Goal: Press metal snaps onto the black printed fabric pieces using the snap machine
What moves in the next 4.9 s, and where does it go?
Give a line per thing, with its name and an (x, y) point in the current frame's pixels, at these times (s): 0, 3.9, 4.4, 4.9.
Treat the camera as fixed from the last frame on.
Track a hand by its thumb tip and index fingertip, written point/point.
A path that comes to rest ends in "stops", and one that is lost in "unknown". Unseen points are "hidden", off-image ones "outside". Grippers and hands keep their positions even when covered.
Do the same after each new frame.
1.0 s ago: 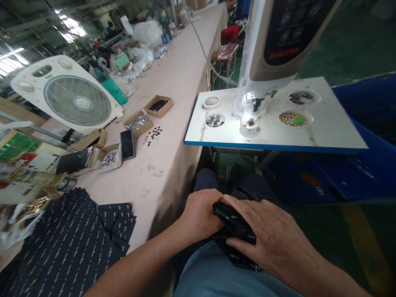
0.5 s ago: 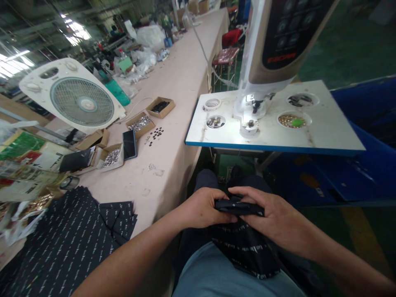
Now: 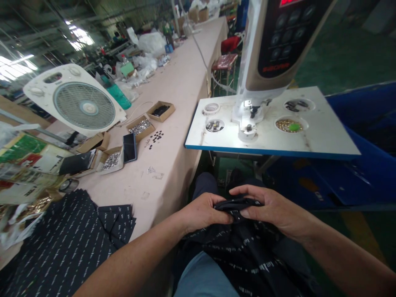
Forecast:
black printed fabric piece: (241, 243) hidden hidden (245, 184)
right hand: (240, 211)/(230, 195) (252, 118)/(258, 114) (251, 116)/(260, 111) (249, 123)/(252, 120)

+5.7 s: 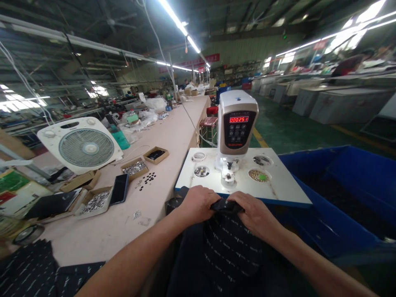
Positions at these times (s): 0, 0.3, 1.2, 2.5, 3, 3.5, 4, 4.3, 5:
black printed fabric piece: (229, 241) (225, 241) (223, 229) (230, 200) (230, 195) (230, 200) stops
left hand: (214, 208)/(215, 208) (221, 227)/(217, 227) (226, 212)/(226, 209) (228, 174)/(227, 175) (231, 175)/(230, 177) (230, 175)/(226, 178) (226, 177)/(221, 179) stops
right hand: (239, 210)/(227, 205) (230, 225)/(222, 220) (228, 208)/(225, 212) (230, 172)/(232, 177) (233, 171)/(231, 174) stops

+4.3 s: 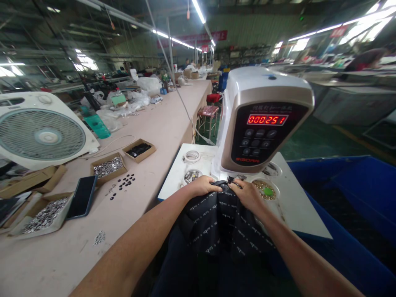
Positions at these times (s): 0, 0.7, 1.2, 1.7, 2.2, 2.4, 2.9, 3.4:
black printed fabric piece: (224, 221) (224, 222) (225, 222) (223, 229) outside outside outside outside
left hand: (222, 191)/(214, 191) (221, 191)/(215, 191) (221, 192)/(215, 191) (222, 197)/(218, 196) (225, 257)/(222, 241) outside/(221, 268) outside outside
right hand: (230, 184)/(227, 185) (231, 183)/(227, 185) (230, 183)/(227, 187) (234, 187)/(229, 185) (231, 224)/(225, 216) (229, 250)/(221, 237) outside/(215, 277) outside/(221, 288)

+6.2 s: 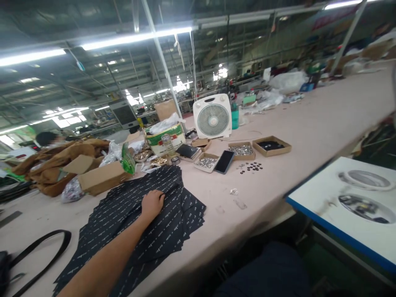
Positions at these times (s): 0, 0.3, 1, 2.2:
black printed fabric piece: (133, 227) (139, 238) outside hidden
left hand: (164, 194)/(163, 196) (183, 211)/(182, 212) (230, 255)/(240, 212) (295, 255)/(304, 262)

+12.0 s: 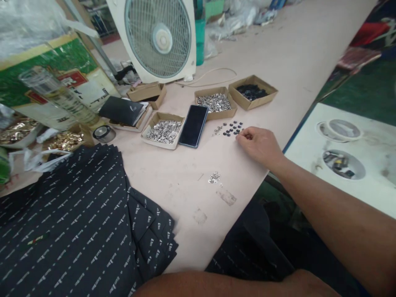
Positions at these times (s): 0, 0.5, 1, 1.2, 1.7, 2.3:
small black metal snap: (238, 136) (272, 184) outside outside outside outside
right hand: (240, 138)/(238, 141) (271, 189)/(276, 185) outside outside outside outside

